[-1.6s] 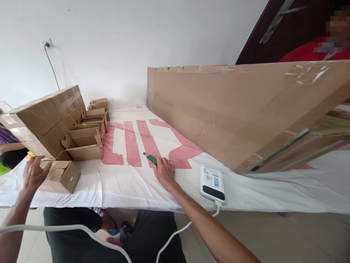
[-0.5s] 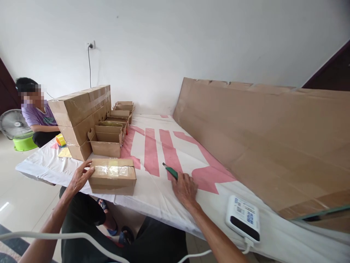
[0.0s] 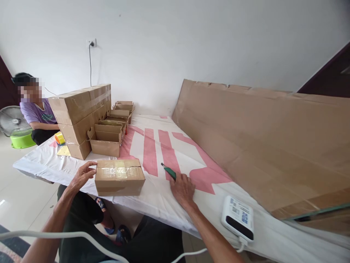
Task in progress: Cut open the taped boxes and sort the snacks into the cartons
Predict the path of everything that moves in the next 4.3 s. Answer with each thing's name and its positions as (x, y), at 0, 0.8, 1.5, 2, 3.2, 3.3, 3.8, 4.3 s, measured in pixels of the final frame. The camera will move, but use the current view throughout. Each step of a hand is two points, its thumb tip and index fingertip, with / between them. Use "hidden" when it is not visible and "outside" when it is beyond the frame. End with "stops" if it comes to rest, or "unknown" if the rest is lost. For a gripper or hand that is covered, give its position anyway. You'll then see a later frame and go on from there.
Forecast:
green utility knife: (171, 172) (176, 175) (176, 175) (172, 171) (125, 172) stops
left hand: (98, 170)/(98, 165) (101, 173)/(100, 167) (105, 172)/(105, 168) (104, 172)/(104, 169) (104, 183)/(106, 177) stops
right hand: (172, 177)/(174, 176) (143, 171)/(138, 162) (141, 178)/(144, 165) (162, 169)/(162, 165) (129, 173)/(126, 174) stops

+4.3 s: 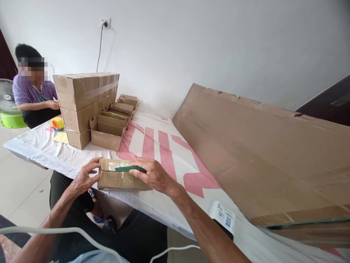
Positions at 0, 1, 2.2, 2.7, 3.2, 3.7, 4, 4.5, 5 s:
small cardboard box: (123, 175) (123, 174) (124, 173) (125, 174) (124, 173) (124, 173) (123, 169) (122, 165) (122, 165)
green utility knife: (129, 169) (124, 167) (163, 170) (166, 167) (184, 180) stops
left hand: (102, 176)/(106, 169) (102, 175)/(106, 168) (105, 177)/(106, 156) (106, 180)/(104, 151) (103, 178)/(105, 151) (109, 178)/(107, 148) (110, 171)/(110, 145) stops
right hand: (130, 169)/(127, 170) (126, 168)/(130, 170) (162, 174)/(161, 172) (154, 164)/(154, 161) (146, 161)/(143, 155) (151, 167)/(150, 159) (148, 165)/(144, 158) (147, 161)/(143, 155) (154, 156)/(148, 155)

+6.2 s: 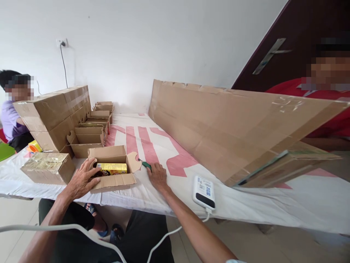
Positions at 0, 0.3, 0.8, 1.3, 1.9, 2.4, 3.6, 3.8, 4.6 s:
yellow snack box: (112, 169) (112, 169) (112, 169) (112, 169) (112, 169) (109, 170) (116, 152) (116, 155) (103, 148)
left hand: (99, 177)/(102, 170) (100, 177)/(96, 169) (89, 170)/(83, 165) (93, 176)/(82, 167) (88, 176)/(82, 164) (91, 179)/(92, 170) (97, 177)/(94, 162) (95, 168)/(88, 153) (97, 154)/(93, 151)
right hand: (149, 168)/(149, 167) (149, 168)/(149, 167) (149, 168)/(149, 168) (139, 155)/(135, 153) (122, 159)/(120, 162) (119, 170)/(119, 167) (121, 144)/(123, 137) (121, 143)/(122, 137) unknown

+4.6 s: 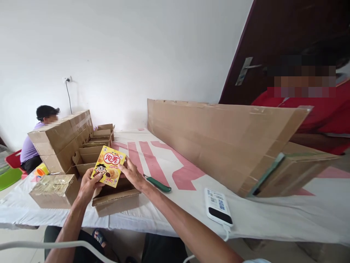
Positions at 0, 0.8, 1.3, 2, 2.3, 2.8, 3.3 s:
left hand: (104, 172)/(99, 170) (108, 177)/(105, 173) (109, 176)/(106, 173) (110, 177)/(106, 173) (110, 177)/(106, 173) (109, 175)/(105, 172) (108, 174)/(104, 169)

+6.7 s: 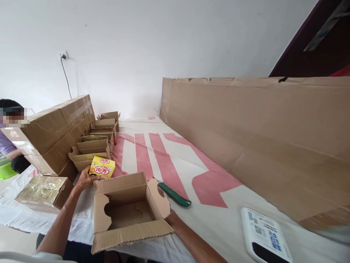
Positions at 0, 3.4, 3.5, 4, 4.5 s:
small cardboard box: hidden hidden (131, 216) (129, 213) (124, 193)
yellow snack box: (102, 167) (93, 162) stops
left hand: (101, 178)/(98, 169) (106, 182)/(105, 181) (118, 213)/(117, 201) (131, 255)/(125, 226) (119, 225)/(120, 214)

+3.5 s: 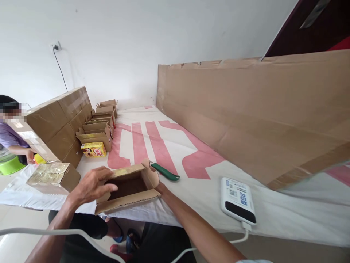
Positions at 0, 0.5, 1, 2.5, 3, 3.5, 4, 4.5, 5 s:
small cardboard box: (127, 189) (126, 191) (122, 176) (92, 155) (92, 154) (90, 155) (90, 154) (84, 154) (86, 153)
green utility knife: (165, 172) (165, 172) (165, 172) (165, 172) (165, 172) (154, 165) (149, 162) stops
left hand: (116, 185)/(115, 177) (128, 215)/(122, 196) (118, 197)/(118, 189) (85, 170)/(85, 167) (96, 167)/(92, 167) (94, 166)/(90, 167) (100, 166)/(98, 167) (104, 170)/(105, 158) (92, 166)/(90, 165)

